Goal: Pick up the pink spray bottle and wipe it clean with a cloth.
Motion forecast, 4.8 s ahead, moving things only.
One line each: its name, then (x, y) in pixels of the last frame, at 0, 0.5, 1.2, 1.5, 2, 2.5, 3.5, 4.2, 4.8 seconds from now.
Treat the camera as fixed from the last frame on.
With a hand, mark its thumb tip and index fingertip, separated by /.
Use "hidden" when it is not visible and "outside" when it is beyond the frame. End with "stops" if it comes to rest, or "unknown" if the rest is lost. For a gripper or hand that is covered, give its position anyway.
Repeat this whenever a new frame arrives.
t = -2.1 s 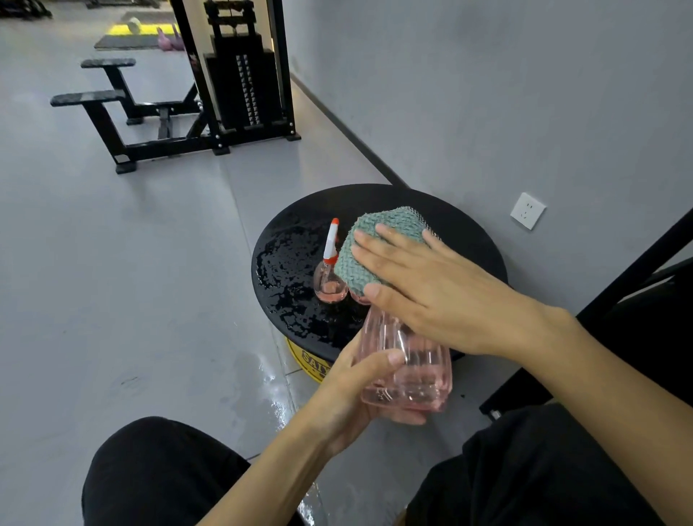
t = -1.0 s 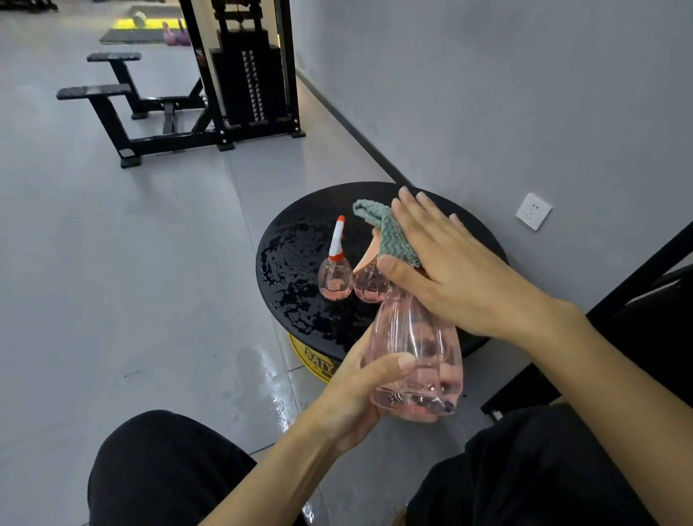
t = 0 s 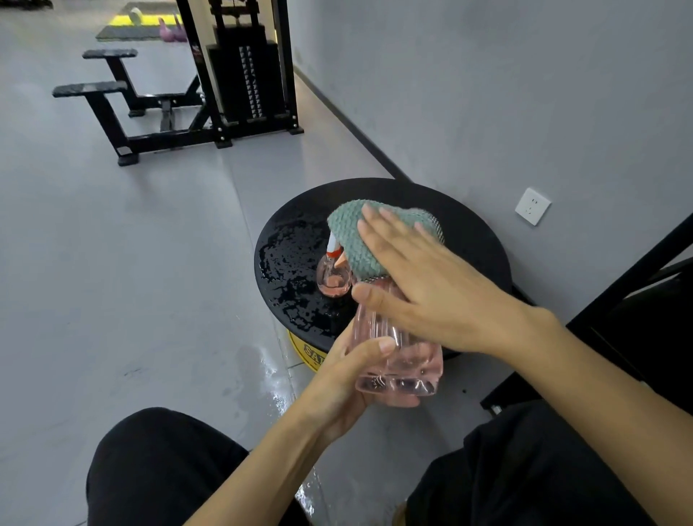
pink spray bottle with gray and peach nozzle: (392, 320) (394, 328) (412, 327) (398, 340) (400, 330) (400, 338) (403, 332) (393, 336) (398, 325)
green knitted cloth: (375, 234) (378, 233) (372, 235) (375, 249) (366, 250) (362, 248) (372, 243) (376, 247) (362, 245)
left hand: (404, 346)/(411, 304) (411, 347)/(414, 307) (433, 368)/(427, 324) (410, 358)/(414, 321) (420, 366)/(417, 323) (420, 365)/(414, 322) (424, 369)/(421, 324) (418, 358)/(411, 314) (414, 371)/(416, 324)
right hand: (357, 289)/(359, 214) (351, 297)/(349, 223) (358, 253)/(361, 199) (352, 296)/(341, 239) (357, 275)/(345, 224) (349, 276)/(349, 217) (373, 266)/(372, 207) (361, 293)/(352, 233) (392, 264)/(349, 222)

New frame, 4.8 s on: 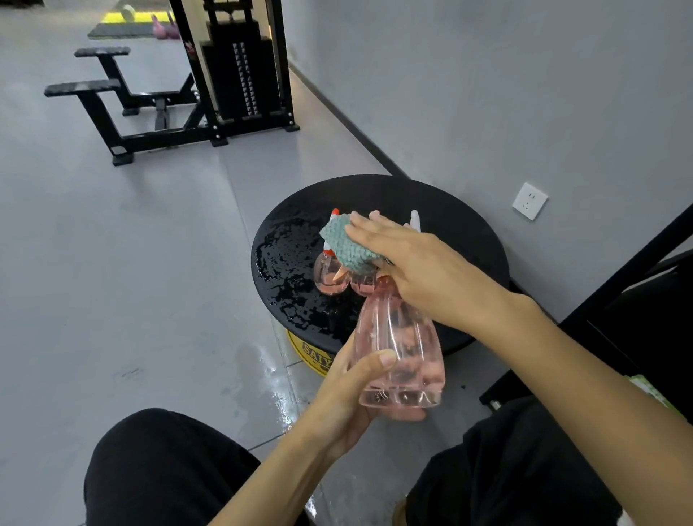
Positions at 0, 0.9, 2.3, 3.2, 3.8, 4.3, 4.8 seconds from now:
pink spray bottle with gray and peach nozzle: (395, 323) (376, 300) (369, 309) (377, 318) (377, 315) (380, 320) (385, 321)
green knitted cloth: (358, 242) (372, 286) (359, 275) (369, 291) (371, 288) (369, 291) (379, 287)
left hand: (411, 369)/(414, 321) (353, 296)/(393, 302) (305, 279)/(391, 293) (361, 297)/(401, 312) (368, 302)/(402, 304) (368, 305)/(402, 310) (369, 302)/(408, 308)
right hand: (388, 261)/(345, 219) (364, 316)/(353, 253) (364, 288)/(357, 230) (377, 294)/(374, 232) (380, 293)/(381, 233) (379, 288)/(379, 231) (394, 281)/(393, 225)

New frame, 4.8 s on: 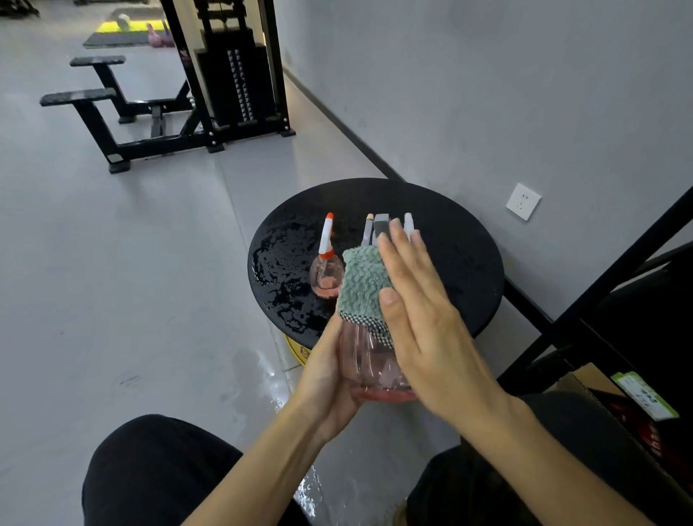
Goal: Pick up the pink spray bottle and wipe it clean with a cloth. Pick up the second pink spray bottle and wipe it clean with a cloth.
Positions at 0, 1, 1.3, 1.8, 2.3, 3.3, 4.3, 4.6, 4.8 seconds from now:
pink spray bottle with gray and peach nozzle: (376, 323) (367, 313) (331, 286) (302, 260) (284, 272) (284, 264) stops
green knitted cloth: (369, 290) (367, 279) (348, 301) (331, 295) (351, 289) (359, 290) (360, 294) (362, 294) (366, 289)
left hand: (360, 304)/(398, 309) (344, 292)/(388, 292) (322, 271)/(359, 276) (316, 266)/(313, 261) (299, 282)/(285, 268) (294, 281)/(269, 260) (336, 296)/(320, 265) (335, 298)/(325, 268) (331, 291)/(324, 274)
right hand: (383, 283)/(382, 229) (373, 277)/(380, 223) (346, 314)/(361, 258) (343, 314)/(331, 271) (363, 302)/(346, 272) (366, 297)/(354, 274) (368, 302)/(355, 277) (370, 301)/(358, 277) (374, 295)/(362, 270)

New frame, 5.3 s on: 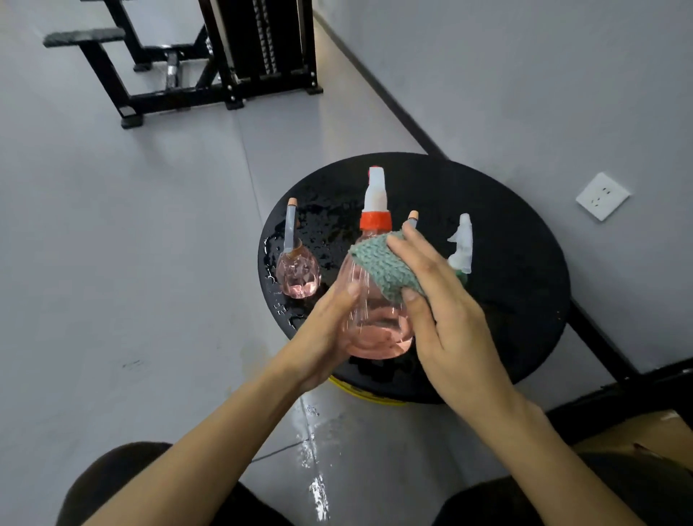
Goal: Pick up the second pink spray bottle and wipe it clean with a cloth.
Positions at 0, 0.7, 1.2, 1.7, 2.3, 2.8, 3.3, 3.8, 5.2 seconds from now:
pink spray bottle with white and red nozzle: (376, 287) (419, 440) (427, 431) (442, 423) (458, 451) (458, 470) (448, 469) (451, 473) (470, 473)
green knitted cloth: (392, 266) (411, 360) (419, 363) (434, 341) (442, 350) (437, 359) (435, 356) (429, 368) (456, 454)
left hand: (378, 277)/(388, 259) (360, 315)/(439, 327) (376, 318)/(446, 323) (381, 316)/(450, 327) (395, 328)/(463, 332) (390, 334)/(460, 340) (384, 335)/(452, 338) (392, 339)/(457, 354) (385, 337)/(452, 335)
right hand: (405, 289)/(389, 235) (428, 365)/(423, 252) (426, 364)/(439, 243) (451, 344)/(454, 239) (463, 357)/(472, 239) (459, 366)/(467, 249) (455, 356)/(469, 241) (450, 370)/(451, 251) (434, 488)/(461, 344)

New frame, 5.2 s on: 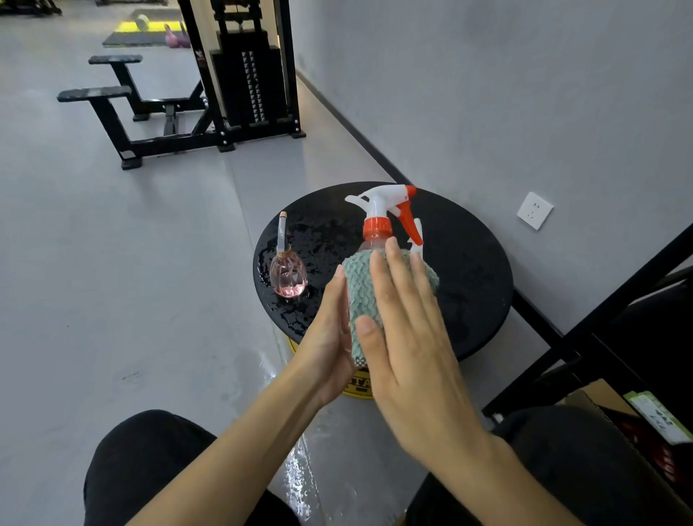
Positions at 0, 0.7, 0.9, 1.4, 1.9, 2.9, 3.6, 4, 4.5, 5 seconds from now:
pink spray bottle with white and red nozzle: (377, 290) (379, 297) (372, 293) (374, 294) (375, 298) (383, 314) (388, 315) (393, 315) (391, 320) (390, 322)
green knitted cloth: (377, 297) (371, 275) (369, 295) (367, 288) (366, 276) (382, 272) (391, 226) (388, 227) (391, 237) (388, 236)
left hand: (347, 269)/(391, 273) (349, 274)/(387, 268) (344, 274)/(390, 274) (340, 277)/(382, 273) (344, 282)/(382, 275) (352, 298)/(396, 294) (352, 294)/(406, 299) (362, 293)/(410, 304) (361, 299)/(418, 315) (382, 314)/(403, 300)
right hand: (365, 312)/(377, 244) (374, 267)/(375, 217) (360, 310)/(365, 245) (360, 293)/(367, 233) (368, 275)/(378, 222) (383, 273)/(375, 238) (365, 259)/(367, 208) (358, 259)/(367, 202) (378, 275)/(363, 225) (376, 277)/(354, 232)

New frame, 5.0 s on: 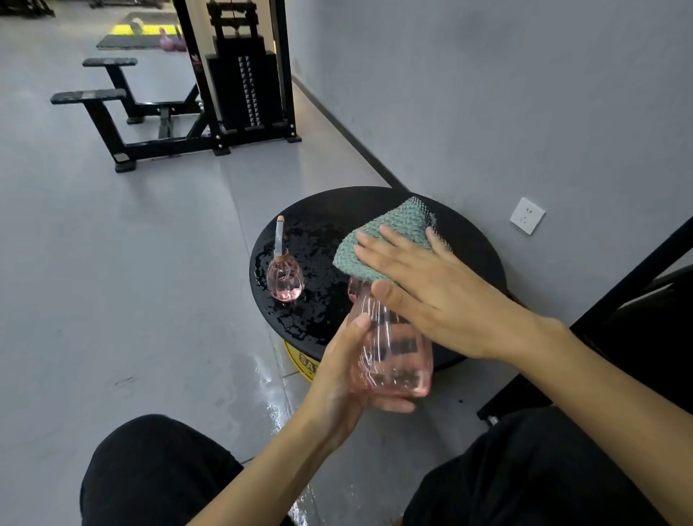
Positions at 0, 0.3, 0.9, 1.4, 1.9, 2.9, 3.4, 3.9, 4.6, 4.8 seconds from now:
pink spray bottle with white and red nozzle: (390, 325) (397, 319) (397, 323) (399, 322) (405, 321) (405, 322) (400, 322) (391, 315) (400, 319) (399, 320)
green knitted cloth: (388, 241) (399, 225) (397, 238) (395, 232) (409, 227) (400, 236) (395, 239) (398, 237) (407, 228) (410, 234)
right hand: (377, 281)/(353, 237) (392, 252)/(386, 197) (378, 281)/(367, 222) (377, 267)/(376, 209) (415, 246)/(410, 194) (391, 262)/(385, 206) (388, 276)/(378, 217) (403, 292)/(387, 229) (423, 264)/(411, 207) (412, 274)/(403, 212)

